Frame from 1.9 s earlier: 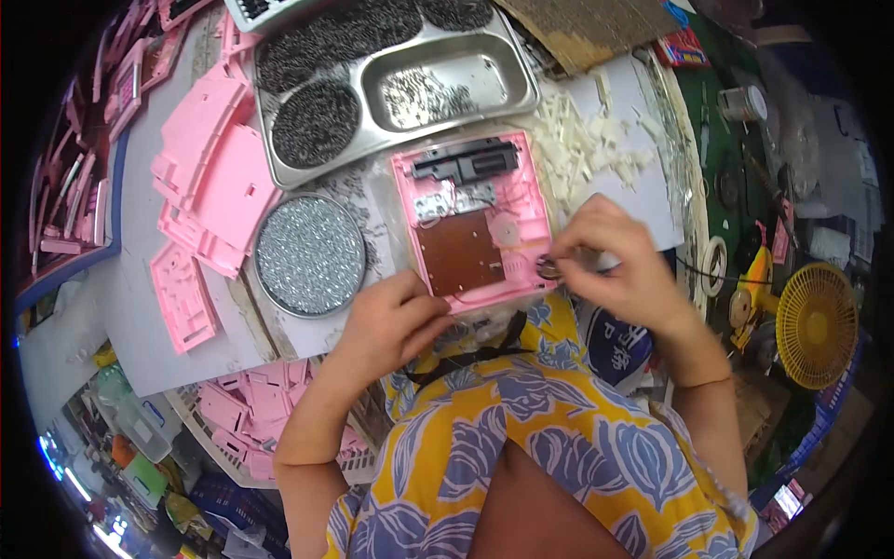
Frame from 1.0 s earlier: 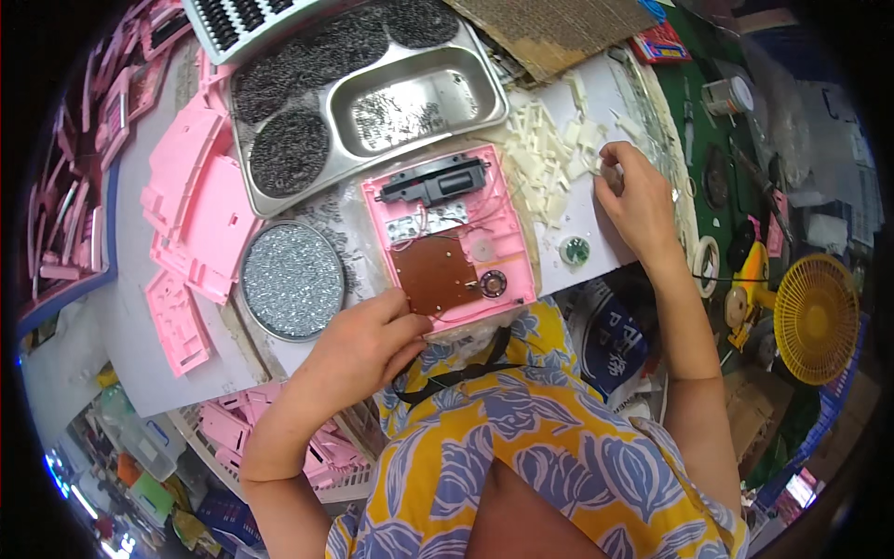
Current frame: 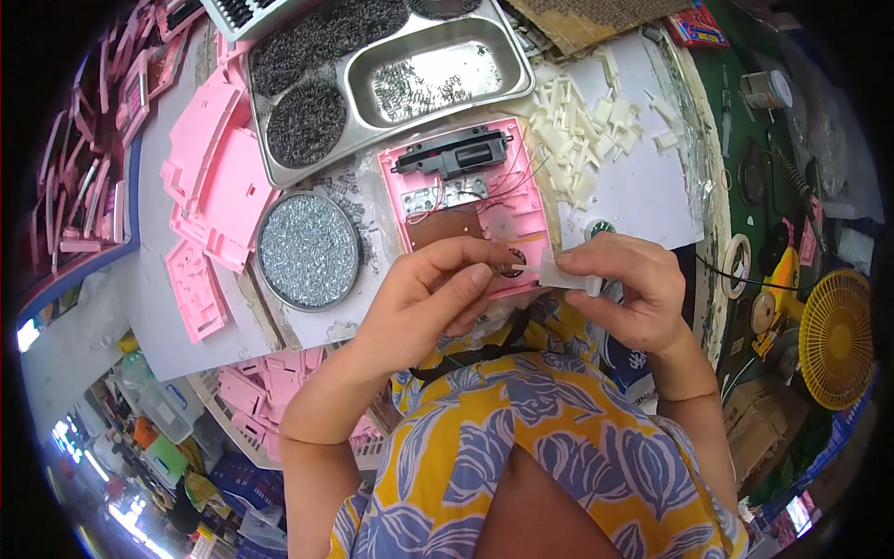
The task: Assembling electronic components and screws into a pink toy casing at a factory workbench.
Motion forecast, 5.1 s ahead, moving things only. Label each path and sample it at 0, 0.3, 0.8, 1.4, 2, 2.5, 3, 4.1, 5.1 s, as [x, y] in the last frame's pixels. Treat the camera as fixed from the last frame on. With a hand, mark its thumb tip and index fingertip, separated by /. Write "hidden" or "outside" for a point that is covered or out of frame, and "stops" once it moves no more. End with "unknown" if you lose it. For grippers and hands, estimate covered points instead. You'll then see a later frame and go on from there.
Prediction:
white plastic latch: [566, 273] [522, 287] [532, 227] [523, 225] [516, 227] stops
left hand: [486, 270]/[513, 263] [495, 295]/[514, 285] [483, 286]/[484, 250] [485, 284]/[489, 253] [484, 280]/[502, 232] [483, 289]/[496, 240] [485, 281]/[497, 232] [590, 99]/[585, 86] [515, 248]/[524, 236]
right hand: [570, 299]/[565, 262] [551, 307]/[531, 284] [559, 238]/[551, 212] [545, 234]/[536, 212] [597, 179]/[588, 156] [647, 43]/[657, 38] [657, 47]/[658, 44] [669, 194]/[665, 148] [605, 246]/[599, 213]

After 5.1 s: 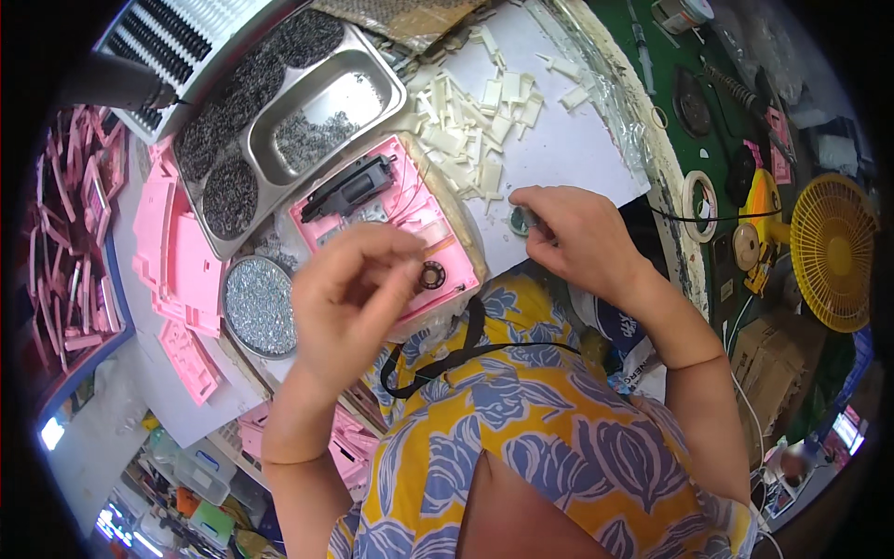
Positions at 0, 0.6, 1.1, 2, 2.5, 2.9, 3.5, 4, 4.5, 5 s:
small grey motor: hidden [475, 279] [474, 280] [455, 307] [475, 237] [434, 222] [423, 222] [415, 198] [412, 198] [408, 197]
small white plastic gear: hidden [472, 300] [469, 302] [446, 305] [461, 236] [420, 235] [409, 230] [405, 207] [401, 207] [397, 207]
left hand: [412, 263]/[417, 250] [459, 308]/[434, 262] [459, 306]/[434, 262] [444, 316]/[431, 297] [412, 211]/[406, 197] [363, 259]/[354, 254] [394, 265]/[385, 250] [379, 254]/[365, 247] [373, 233]/[365, 216] [337, 256]/[299, 239]
right hand: [535, 229]/[519, 197] [487, 308]/[460, 253] [482, 305]/[456, 249] [475, 315]/[458, 300] [492, 250]/[478, 233] [456, 224]/[434, 196] [448, 223]/[434, 202] [440, 201]/[429, 181] [404, 219]/[397, 210] [433, 219]/[425, 214]

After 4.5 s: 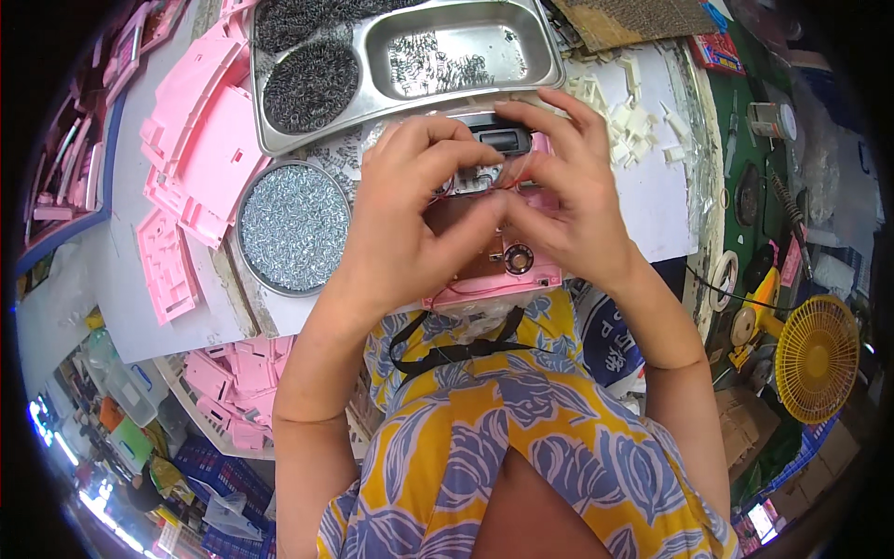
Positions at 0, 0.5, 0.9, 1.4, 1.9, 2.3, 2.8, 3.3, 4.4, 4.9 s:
black soldering iron: [795, 217] [795, 217] [795, 217] [795, 217] [775, 256] [649, 260] [643, 256] [647, 264] [639, 251] [635, 249]
left hand: [488, 194]/[488, 173] [418, 201]/[397, 165] [524, 202]/[528, 197] [505, 198]/[507, 190] [521, 193]/[518, 184] [511, 197]/[510, 188] [514, 195]/[509, 184] [510, 194]/[509, 183] [523, 190]/[518, 185] [521, 189]/[515, 178]
right hand: [510, 193]/[512, 181] [539, 205]/[543, 198] [556, 210]/[562, 197] [785, 238]/[785, 240] [783, 297]/[779, 272] [627, 261]/[644, 242] [610, 257]/[629, 238] [618, 267]/[645, 249] [607, 251]/[632, 232] [605, 248]/[629, 230]

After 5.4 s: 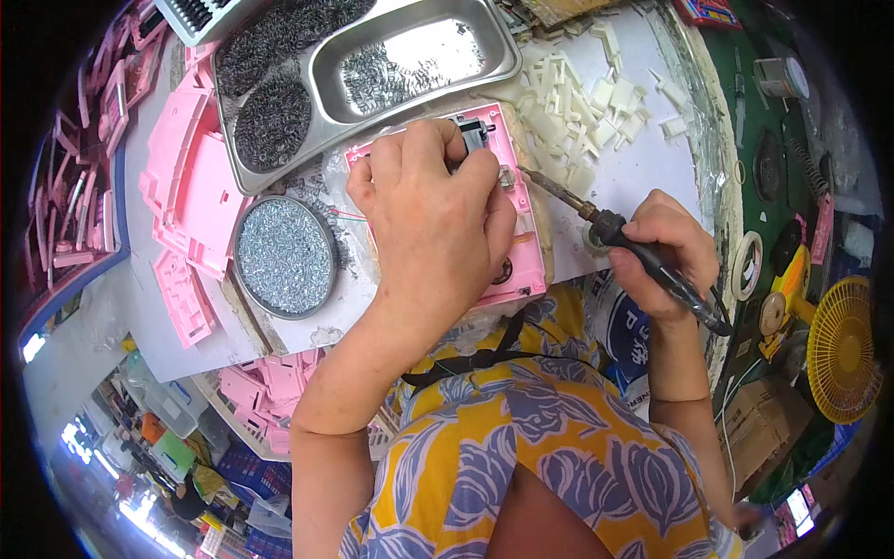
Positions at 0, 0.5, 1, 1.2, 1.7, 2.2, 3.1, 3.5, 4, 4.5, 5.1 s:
black soldering iron: [636, 249] [651, 242] [661, 227] [645, 217] [494, 141] [494, 139] [573, 241] [570, 238] [579, 240] [575, 241] [571, 235]
left hand: [492, 192]/[483, 179] [489, 193]/[481, 183] [379, 235]/[374, 218] [403, 211]/[403, 197] [442, 191]/[439, 177] [437, 190]/[435, 186] [435, 186]/[419, 195] [438, 184]/[419, 194] [436, 184]/[419, 193] stops
right hand: [606, 250]/[629, 227] [625, 243]/[648, 222] [643, 235]/[668, 211] [627, 229]/[653, 191] [464, 178]/[443, 92] [458, 176]/[444, 96] [553, 243]/[554, 208] [548, 240]/[544, 208] [558, 245]/[555, 212] [546, 238]/[541, 214] [542, 233]/[536, 211]

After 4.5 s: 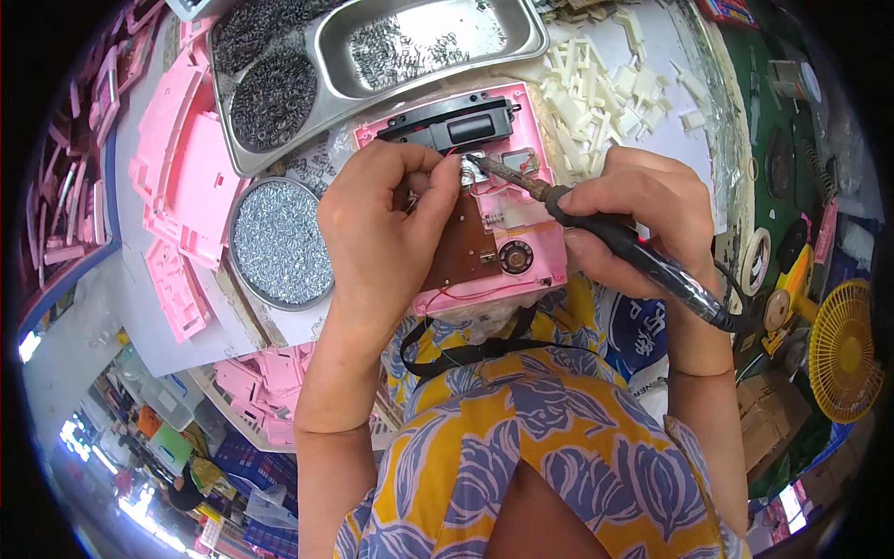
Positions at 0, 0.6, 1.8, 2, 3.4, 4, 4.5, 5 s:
black soldering iron: [609, 232] [606, 225] [721, 237] [730, 241] [668, 303] [648, 301] [685, 299] [654, 302]
left hand: [448, 163]/[432, 170] [447, 163]/[433, 169] [530, 246]/[526, 234] [530, 231]/[523, 232] [509, 237]/[508, 229] [512, 237]/[508, 230] [512, 243]/[513, 233] [515, 253]/[514, 240]
right hand: [574, 227]/[573, 202] [570, 222]/[569, 198] [693, 243]/[719, 201] [708, 245]/[734, 205] [642, 299]/[646, 269] [626, 297]/[628, 274] [665, 303]/[672, 274] [631, 304]/[636, 278]

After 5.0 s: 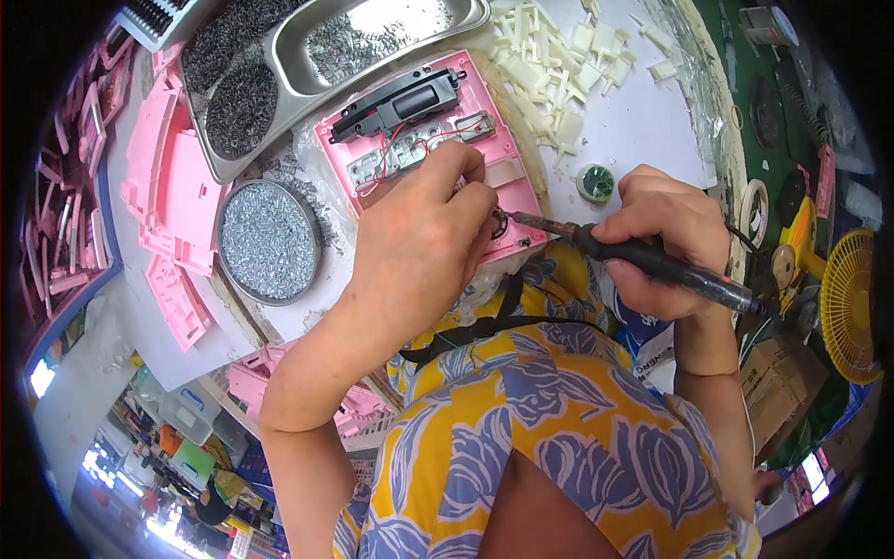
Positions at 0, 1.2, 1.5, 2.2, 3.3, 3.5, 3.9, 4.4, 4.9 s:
black soldering iron: [629, 253] [838, 179] [826, 138] stops
left hand: [485, 223]/[480, 209] [468, 213]/[475, 198] [465, 220]/[468, 200] [465, 172]/[477, 134] [444, 221]/[444, 159] [449, 257]/[462, 168] [429, 278]/[458, 200] [421, 265]/[453, 167] [433, 215]/[339, 134]
right hand: [611, 262]/[609, 232] [834, 165]/[836, 165] [805, 176]/[789, 133] [496, 244]/[504, 206] [498, 128]/[511, 121] outside unknown

